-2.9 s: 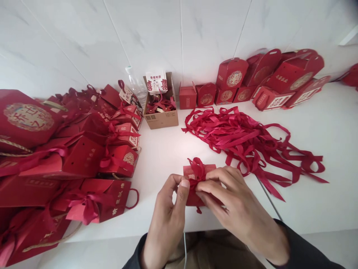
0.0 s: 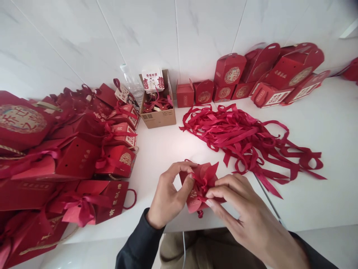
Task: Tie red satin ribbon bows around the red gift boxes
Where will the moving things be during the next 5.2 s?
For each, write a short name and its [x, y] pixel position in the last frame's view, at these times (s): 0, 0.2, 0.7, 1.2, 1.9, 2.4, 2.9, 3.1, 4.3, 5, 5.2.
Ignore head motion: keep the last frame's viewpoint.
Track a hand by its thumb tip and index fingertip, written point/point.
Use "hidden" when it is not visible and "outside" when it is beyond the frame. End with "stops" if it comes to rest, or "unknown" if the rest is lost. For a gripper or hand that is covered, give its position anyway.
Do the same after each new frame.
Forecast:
red satin ribbon bow: [202, 184] [202, 184] [202, 185] [201, 178] [200, 178] [200, 176] [202, 174] [207, 175] [198, 186] [200, 185] [201, 184]
left hand: [192, 175]/[195, 176] [189, 169]/[192, 170] [192, 181]/[194, 167] [188, 172]/[189, 174] [193, 175]/[194, 181] [198, 173]/[202, 177] [197, 176]/[202, 176] [203, 177]/[202, 175] [180, 179]/[182, 181] [182, 193]/[181, 174] [191, 190]/[195, 178]
right hand: [213, 197]/[210, 202] [215, 199]/[215, 206] [214, 173]/[203, 161] [217, 156]/[216, 157] [216, 186]/[217, 189] [214, 186]/[214, 183] [213, 176]/[220, 192] [212, 176]/[218, 192] [219, 193]/[219, 201] [227, 179]/[226, 177] [219, 197]/[219, 186]

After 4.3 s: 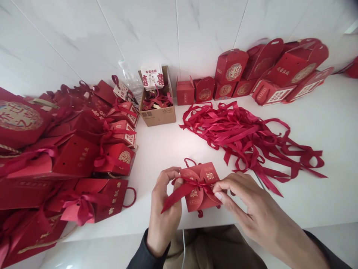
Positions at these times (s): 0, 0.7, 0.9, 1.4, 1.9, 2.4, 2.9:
left hand: [180, 178]/[183, 179] [182, 192]/[181, 172] [191, 189]/[195, 177] [175, 186]/[182, 185] [176, 192]/[179, 195] [153, 199]/[167, 194] [180, 187]/[186, 187]
right hand: [220, 192]/[219, 199] [228, 177]/[227, 175] [219, 196]/[220, 185] [221, 195]/[220, 199] [220, 178]/[220, 180] [232, 177]/[233, 172] [218, 191]/[220, 195]

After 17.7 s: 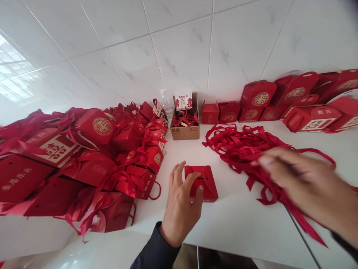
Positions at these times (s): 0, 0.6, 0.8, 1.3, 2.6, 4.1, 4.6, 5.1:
red satin ribbon: [200, 178] [205, 177] [204, 177] [206, 178] [190, 180] [186, 176] [194, 176] [189, 176]
left hand: [196, 185]/[201, 176] [199, 180]/[205, 178] [198, 179]/[202, 182] [199, 180]/[205, 180] [190, 182]/[186, 171] [177, 173]/[178, 177] [183, 171]/[182, 175] [168, 169]/[169, 174]

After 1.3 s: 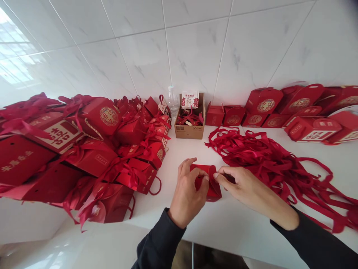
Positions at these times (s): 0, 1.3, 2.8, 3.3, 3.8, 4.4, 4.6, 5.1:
red satin ribbon: [209, 176] [194, 177] [191, 173] [198, 174] [194, 173] [213, 175] [214, 175] [212, 177]
left hand: [203, 178]/[208, 178] [195, 178]/[191, 168] [182, 169]/[182, 173] [188, 167]/[186, 171] [175, 164]/[174, 169] [186, 169]/[187, 169] [182, 167]/[184, 169] [186, 175]/[184, 176]
right hand: [214, 173]/[222, 186] [199, 174]/[198, 179] unknown

